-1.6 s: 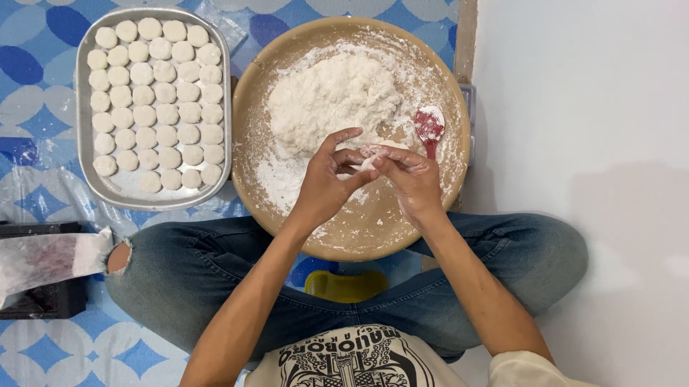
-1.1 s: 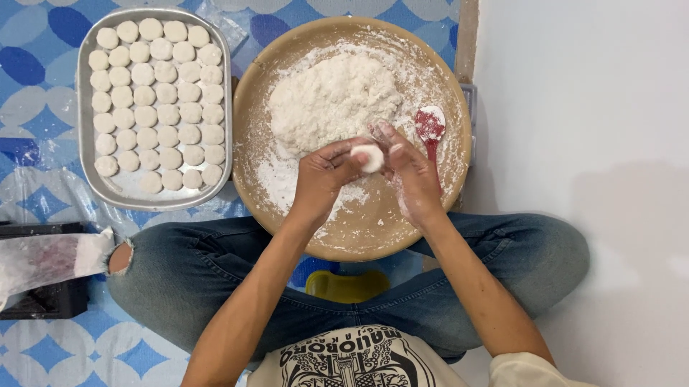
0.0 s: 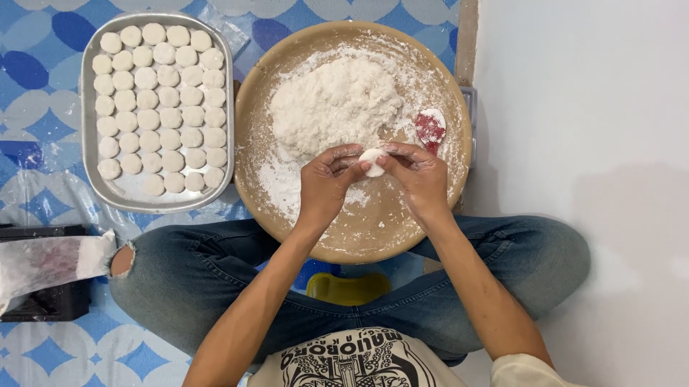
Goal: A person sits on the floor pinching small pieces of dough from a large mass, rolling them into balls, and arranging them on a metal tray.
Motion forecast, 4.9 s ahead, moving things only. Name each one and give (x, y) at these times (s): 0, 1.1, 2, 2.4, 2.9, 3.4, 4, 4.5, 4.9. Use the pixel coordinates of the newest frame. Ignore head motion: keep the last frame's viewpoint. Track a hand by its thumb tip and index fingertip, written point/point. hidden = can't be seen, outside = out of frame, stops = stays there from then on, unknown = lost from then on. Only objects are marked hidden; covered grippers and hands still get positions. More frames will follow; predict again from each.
left hand: (369, 164)/(357, 148) (374, 175)/(367, 158) (364, 161)/(366, 154) (351, 149)/(355, 144) (357, 155)/(358, 143) (364, 160)/(360, 147) (377, 179)/(363, 139) (366, 169)/(363, 145) (369, 163)/(362, 140)
right hand: (379, 160)/(386, 150) (386, 157)/(396, 140) (374, 170)/(381, 149) (363, 184)/(373, 143) (374, 167)/(383, 141) (370, 177)/(377, 147) (361, 195)/(368, 158) (362, 193)/(366, 155) (380, 165)/(389, 146)

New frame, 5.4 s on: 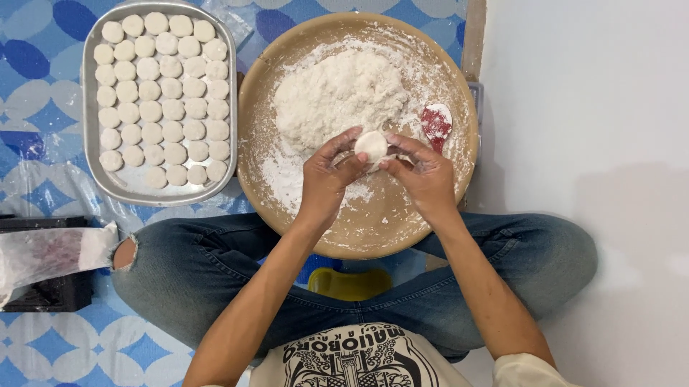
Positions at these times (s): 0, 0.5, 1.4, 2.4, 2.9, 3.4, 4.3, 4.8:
small white dough disc: (370, 147) (379, 159) (374, 155) (371, 168) (378, 172) (390, 175) (387, 174) (383, 161)
left hand: (366, 153)/(356, 131) (382, 167)/(376, 151) (378, 158)/(368, 142) (381, 167)/(380, 144) (381, 175)/(376, 141) (390, 187)/(382, 144) (382, 180)/(379, 157) (382, 171)/(364, 130)
right hand: (379, 163)/(388, 139) (390, 159)/(396, 145) (385, 163)/(395, 145) (362, 194)/(370, 142) (365, 195)/(367, 147) (360, 185)/(373, 154) (367, 189)/(369, 151) (379, 169)/(382, 151)

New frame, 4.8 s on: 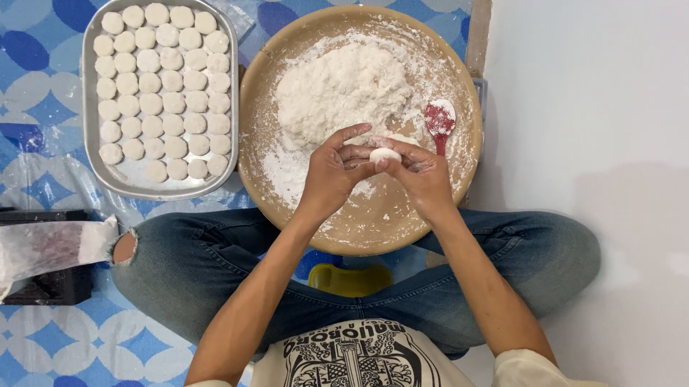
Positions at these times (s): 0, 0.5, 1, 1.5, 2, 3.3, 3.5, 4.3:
small white dough disc: (385, 157) (387, 159) (385, 160) (391, 159) (375, 160) (375, 153) (371, 153) (379, 157)
left hand: (384, 167)/(367, 125) (391, 170)/(375, 127) (389, 167)/(349, 101) (387, 168)/(373, 137) (378, 160)/(365, 127) (370, 151)/(361, 134) (368, 152)/(363, 140) (383, 170)/(364, 122)
right hand: (382, 166)/(385, 146) (388, 158)/(396, 137) (381, 165)/(391, 135) (392, 154)/(397, 140) (373, 185)/(384, 128) (390, 158)/(387, 140) (385, 164)/(381, 142) (386, 160)/(386, 144)

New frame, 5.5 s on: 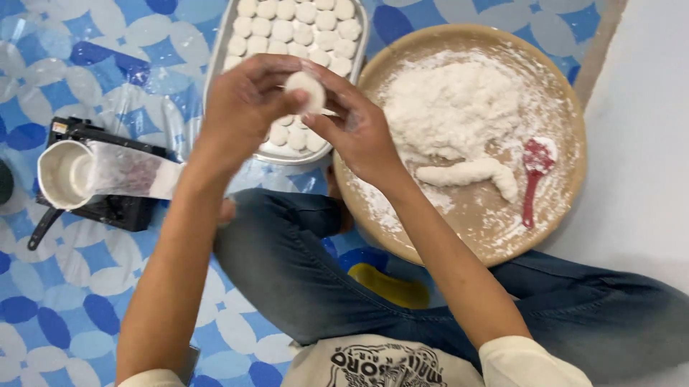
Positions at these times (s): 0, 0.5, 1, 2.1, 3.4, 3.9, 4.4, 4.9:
small white dough disc: (305, 94) (247, 128) (246, 123) (247, 125) (249, 117) stops
left hand: (302, 101)/(299, 68) (247, 128)/(241, 117) (254, 128)/(247, 114) (256, 137)/(251, 120) (293, 148)/(292, 122) (298, 146)/(309, 131) (298, 144)/(310, 129) (414, 91)/(424, 79)
right hand: (306, 124)/(309, 72) (277, 140)/(274, 121) (274, 145)/(266, 110) (290, 148)/(286, 110) (319, 150)/(327, 120) (321, 151)/(321, 121) (323, 151)/(319, 123) (480, 173)/(485, 166)

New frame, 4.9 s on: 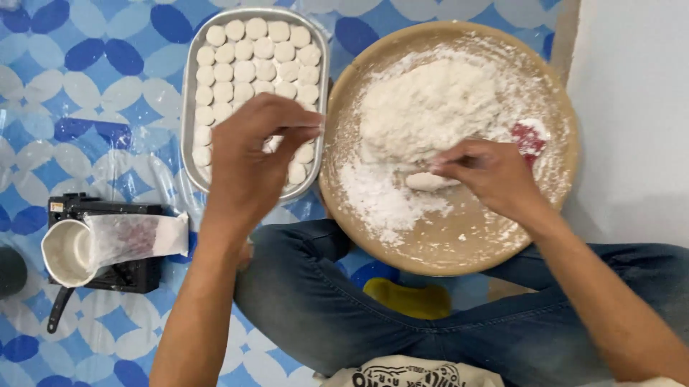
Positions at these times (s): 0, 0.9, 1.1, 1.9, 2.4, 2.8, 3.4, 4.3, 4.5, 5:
rolled dough log: (433, 180) (478, 151) (479, 148) (453, 160) (455, 159) (476, 154) stops
small pinched dough lump: hidden hidden hidden hidden (505, 158) (515, 147) (451, 154) (424, 139) (431, 143) (426, 147)
left hand: (321, 130)/(323, 118) (471, 172)/(476, 174) (469, 172)/(477, 162) (471, 170)/(485, 144) (483, 167)/(482, 160) (491, 159)/(487, 136) (453, 121)/(469, 119) (452, 139)/(430, 118) (433, 129)/(431, 122) (417, 123)/(440, 124)
right hand: (435, 173)/(439, 164) (477, 177)/(490, 158) (482, 173)/(489, 160) (488, 167)/(488, 154) (504, 162)/(507, 153) (523, 159)/(538, 136) (485, 170)/(498, 137) (457, 119)/(470, 103) (452, 112)/(463, 104) (448, 107)/(458, 107)

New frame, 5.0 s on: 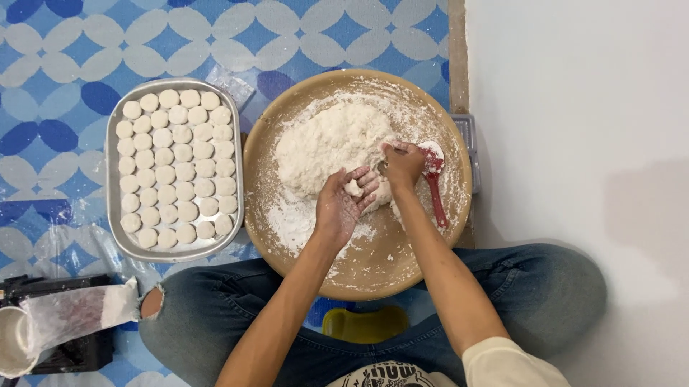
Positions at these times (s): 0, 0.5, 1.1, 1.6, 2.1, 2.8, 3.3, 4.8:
small pinched dough lump: (353, 188) (358, 182) (362, 189) hidden hidden (362, 225) hidden hidden
left hand: (340, 168)/(365, 166) (342, 158)/(366, 159) (345, 158)/(374, 170) (326, 163)/(377, 156) (286, 175)/(368, 147) (320, 182)/(380, 180) (272, 181)/(341, 142) (287, 195)/(370, 163)
right hand: (383, 148)/(393, 147) (375, 176)/(392, 155) (379, 193)/(395, 156) (350, 253)/(339, 172) (342, 241)/(328, 189) (402, 233)/(366, 154) (334, 218)/(351, 148) (316, 322)/(300, 226)

